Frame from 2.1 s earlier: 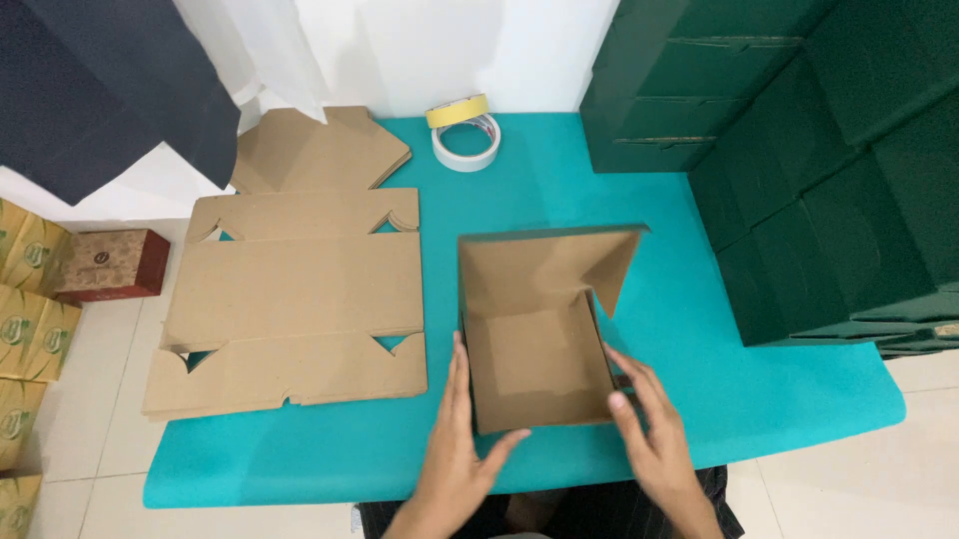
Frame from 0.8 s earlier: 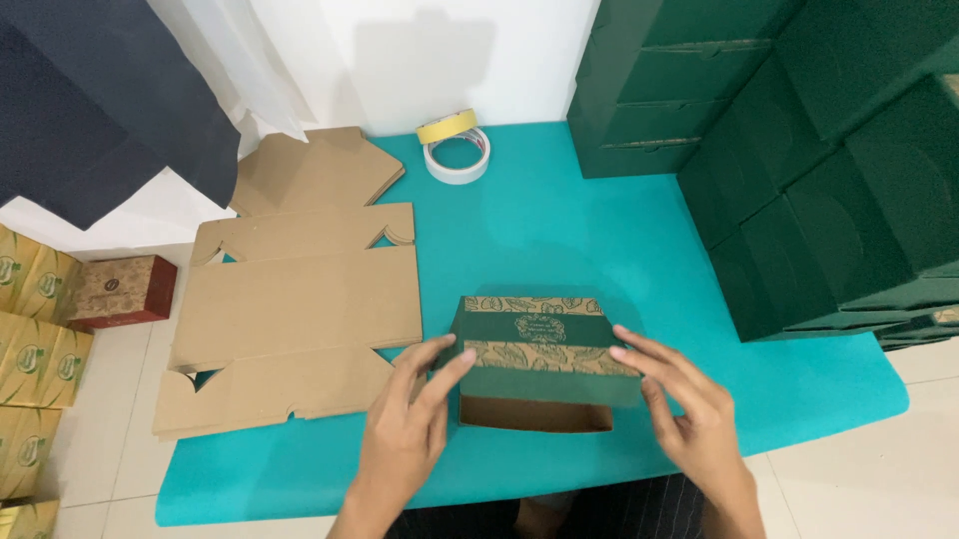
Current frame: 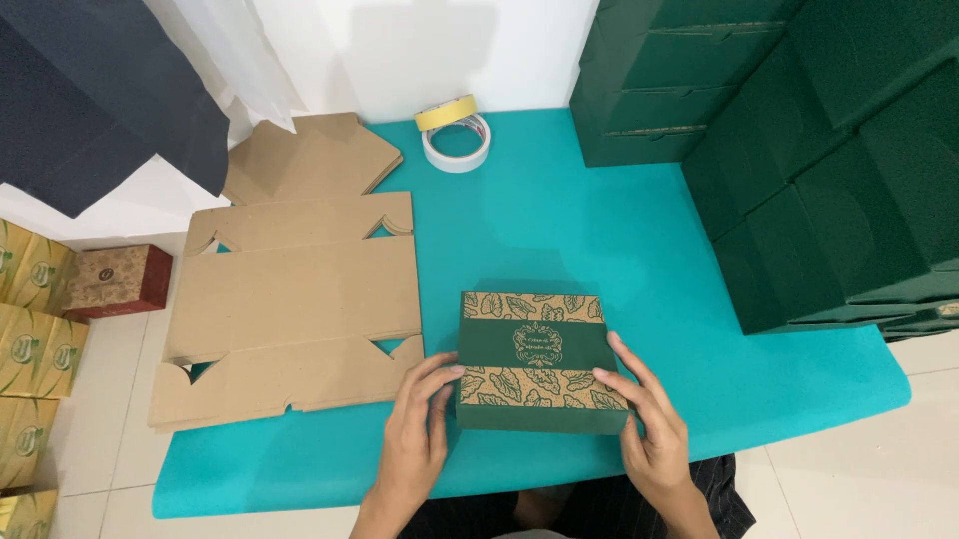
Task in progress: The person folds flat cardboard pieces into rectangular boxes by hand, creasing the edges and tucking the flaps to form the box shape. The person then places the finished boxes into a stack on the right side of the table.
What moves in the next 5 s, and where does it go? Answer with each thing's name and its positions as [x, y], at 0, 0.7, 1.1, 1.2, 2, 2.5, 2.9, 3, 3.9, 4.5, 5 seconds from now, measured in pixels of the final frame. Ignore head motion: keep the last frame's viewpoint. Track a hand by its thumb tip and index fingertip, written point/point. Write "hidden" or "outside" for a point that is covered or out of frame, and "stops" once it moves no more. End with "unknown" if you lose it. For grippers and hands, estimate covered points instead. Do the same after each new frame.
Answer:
left hand: [441, 394]/[461, 370] [470, 419]/[461, 379] [473, 424]/[471, 387] [474, 424]/[470, 385] [481, 440]/[467, 389] [484, 437]/[488, 406] [484, 436]/[487, 407] [483, 434]/[485, 405] [478, 425]/[477, 427] [520, 354]/[515, 295] [508, 426]/[467, 352]
right hand: [633, 402]/[597, 373] [606, 425]/[591, 383] [601, 425]/[584, 391] [601, 425]/[584, 391] [601, 429]/[580, 389] [588, 438]/[564, 404] [604, 428]/[575, 398] [604, 426]/[576, 396] [592, 417]/[574, 398] [550, 356]/[564, 296] [580, 432]/[612, 371]

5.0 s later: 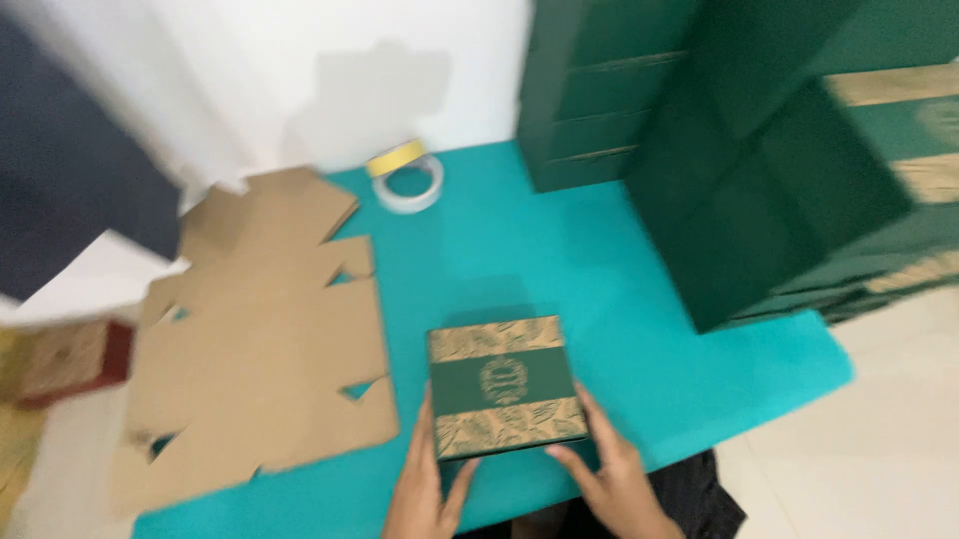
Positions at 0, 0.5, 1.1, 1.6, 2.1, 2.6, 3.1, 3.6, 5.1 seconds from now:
green leaf-patterned cardboard box: [503, 385] [686, 309] outside outside outside hidden hidden hidden hidden
flat die-cut cardboard box blank: [258, 341] [258, 341] [258, 341] [258, 341] [258, 341] [258, 341] [223, 350] [238, 359] [443, 355]
left hand: [481, 457]/[433, 389] [588, 351]/[574, 305] [907, 232]/[957, 107] [887, 231]/[941, 115] [796, 264]/[874, 144] [346, 342]/[371, 309] [279, 477]/[272, 384] [311, 476]/[282, 397] [467, 453]/[444, 418]
right hand: [552, 452]/[575, 387] [784, 389]/[810, 345] outside outside outside [478, 368]/[481, 356] [348, 453]/[342, 402] [355, 459]/[350, 412] [544, 431]/[524, 406]

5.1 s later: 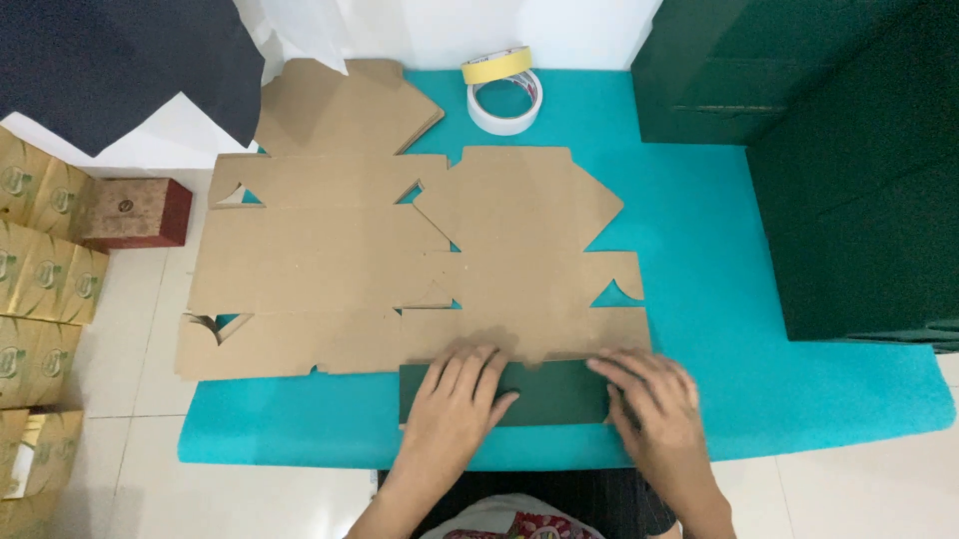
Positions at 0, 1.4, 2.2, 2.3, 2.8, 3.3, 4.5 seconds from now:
flat die-cut cardboard box blank: [521, 292] [550, 377] [561, 329] [562, 326] [564, 323] [599, 353] [580, 332]
left hand: [517, 395]/[501, 355] outside/[540, 465] [499, 326]/[505, 277] [502, 329]/[515, 280] [544, 349]/[539, 288] [591, 342]/[606, 284] [631, 371]/[615, 283]
right hand: [606, 395]/[593, 365] [635, 509]/[571, 452] [587, 338]/[575, 288] [587, 337]/[572, 291] [573, 339]/[574, 286] [629, 398]/[665, 377] [661, 332]/[675, 298]

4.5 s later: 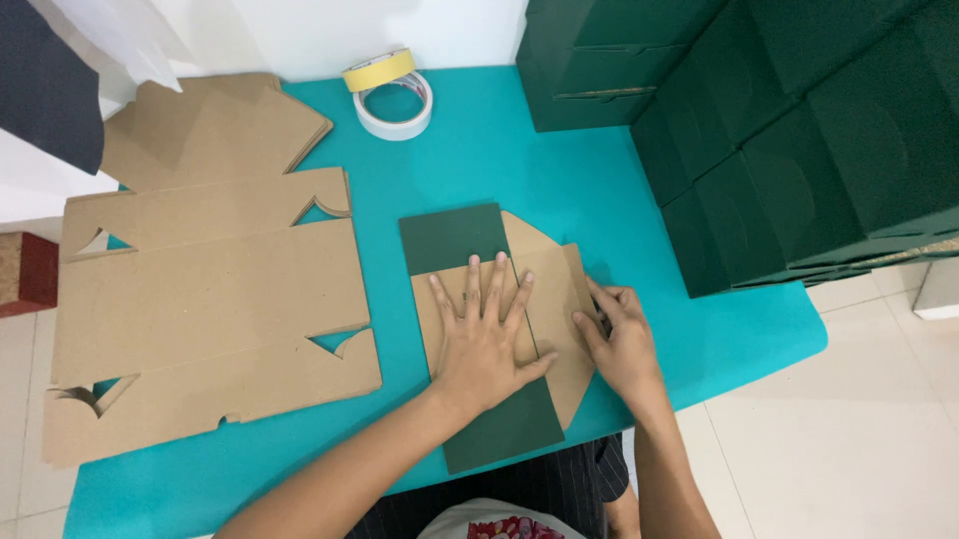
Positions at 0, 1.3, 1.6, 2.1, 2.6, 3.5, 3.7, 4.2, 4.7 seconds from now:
flat die-cut cardboard box blank: [498, 332] [490, 333] [492, 333] [492, 329] [436, 348] [441, 348] [440, 347] [441, 341] [441, 338]
left hand: [559, 358]/[532, 276] [561, 354]/[535, 272] [553, 359]/[538, 322] [514, 395]/[491, 382] [341, 461]/[356, 418] [541, 418]/[539, 381] [544, 408]/[539, 385] [513, 421]/[539, 347] [512, 396]/[536, 370]
right hand: [582, 315]/[590, 281] [519, 394]/[569, 308] [530, 437]/[581, 352] [540, 448]/[571, 361] [537, 458]/[556, 365] [568, 413]/[561, 374] [559, 436]/[558, 380] [572, 361]/[579, 342] [540, 363]/[594, 288]

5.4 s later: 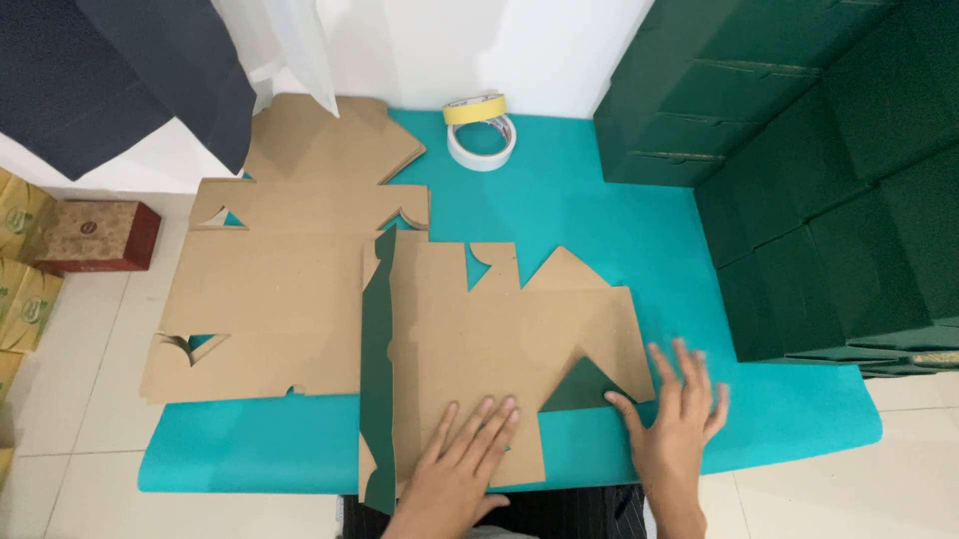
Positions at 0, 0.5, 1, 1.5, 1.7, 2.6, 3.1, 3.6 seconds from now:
flat die-cut cardboard box blank: [487, 353] [486, 353] [482, 349] [458, 359] [454, 357] [471, 357] stops
left hand: [513, 510]/[518, 415] [515, 458]/[492, 431] [495, 478]/[489, 411] [441, 500]/[427, 399] [413, 506]/[408, 398] [436, 421]/[401, 371] [439, 415]/[422, 378] [436, 421]/[431, 366]
right hand: [612, 397]/[651, 355] [529, 461]/[528, 413] [512, 401]/[540, 364] [520, 416]/[457, 370] [519, 416]/[457, 370] [488, 408]/[501, 367] [472, 428]/[451, 403] [439, 477]/[441, 416]

